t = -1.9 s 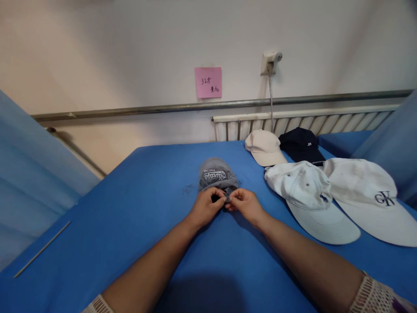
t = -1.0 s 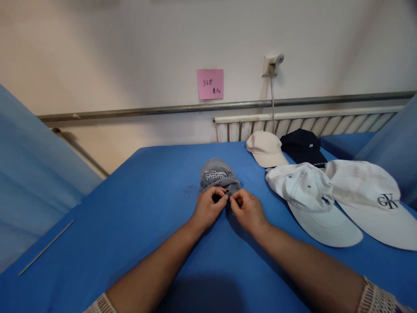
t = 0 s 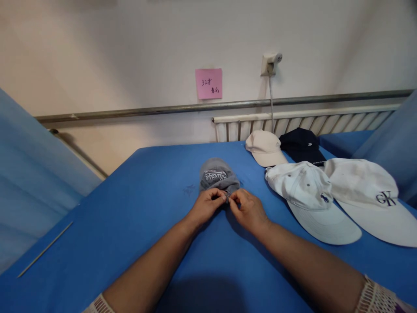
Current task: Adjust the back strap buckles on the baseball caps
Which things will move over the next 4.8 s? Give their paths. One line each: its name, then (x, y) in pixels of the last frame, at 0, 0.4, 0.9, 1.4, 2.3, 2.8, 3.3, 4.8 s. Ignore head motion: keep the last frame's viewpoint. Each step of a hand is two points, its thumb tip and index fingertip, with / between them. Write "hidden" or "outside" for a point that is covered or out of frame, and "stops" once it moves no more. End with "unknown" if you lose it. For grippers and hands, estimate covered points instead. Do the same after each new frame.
left hand: (228, 197)/(226, 201) (227, 196)/(224, 200) (227, 198)/(225, 201) (229, 202)/(230, 197) (228, 199)/(228, 193) (231, 201)/(230, 195) (231, 205)/(233, 200) (221, 200)/(224, 196)
right hand: (231, 199)/(230, 202) (229, 196)/(231, 200) (227, 198)/(231, 200) (228, 198)/(232, 202) (234, 189)/(236, 196) (233, 192)/(235, 194) (234, 190)/(240, 192) (237, 198)/(230, 197)

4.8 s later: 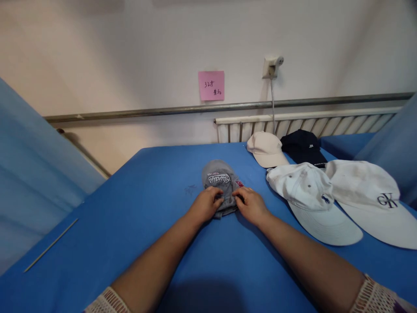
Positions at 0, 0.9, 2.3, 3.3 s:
gray baseball cap with white lettering: (220, 185) (219, 209) (212, 215) (218, 214)
left hand: (222, 199)/(225, 195) (210, 186)/(210, 180) (203, 188)/(207, 187) (206, 188)/(206, 183)
right hand: (238, 197)/(232, 196) (241, 188)/(240, 182) (223, 215)/(221, 208) (227, 213)/(229, 201)

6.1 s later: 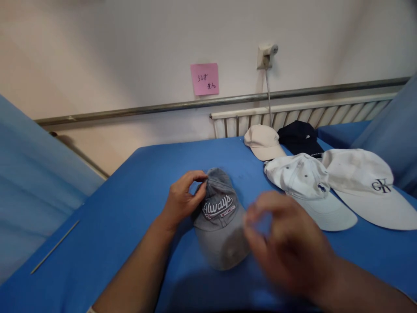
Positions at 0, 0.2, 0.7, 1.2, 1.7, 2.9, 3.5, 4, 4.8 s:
gray baseball cap with white lettering: (221, 217) (223, 217) (223, 218) (225, 220) (224, 216) (220, 214) (223, 211) (241, 173) (246, 163)
left hand: (205, 185)/(207, 178) (207, 187)/(211, 181) (204, 181)/(205, 174) (205, 188)/(208, 189) (200, 184)/(204, 179) (202, 182)/(204, 179) (219, 173)/(219, 171) (243, 145)/(240, 145) (247, 140)/(245, 138)
right hand: (251, 218)/(251, 220) (230, 185)/(231, 171) (221, 192)/(217, 186) (226, 195)/(219, 187) (225, 190)/(220, 184) (234, 183)/(234, 180) (232, 201)/(223, 198) (218, 209)/(217, 206) (228, 193)/(227, 191)

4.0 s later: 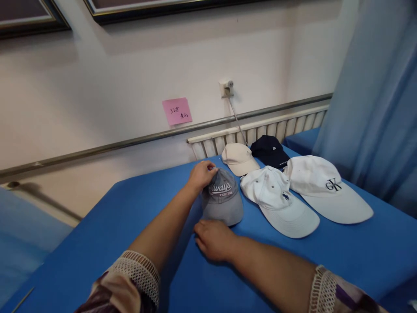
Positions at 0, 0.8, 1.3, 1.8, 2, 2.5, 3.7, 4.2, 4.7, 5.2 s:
gray baseball cap with white lettering: (221, 196) (225, 184) (222, 188) (222, 188) (222, 188) (222, 188) (222, 188) (224, 187) (207, 220) (212, 215)
left hand: (217, 169)/(215, 169) (222, 163)/(220, 161) (203, 199)/(205, 197) (195, 211)/(194, 196) (182, 202)/(162, 183) (172, 185)/(137, 170) (201, 218)/(202, 205) (204, 227)/(207, 216) (172, 204)/(188, 205) (180, 205)/(191, 206)
right hand: (197, 241)/(197, 238) (208, 221)/(207, 218) (209, 224)/(206, 222) (215, 207)/(208, 193) (218, 192)/(227, 166) (228, 169)/(238, 141) (224, 196)/(221, 188) (226, 201)/(227, 202) (228, 197)/(227, 198) (201, 249)/(186, 234)

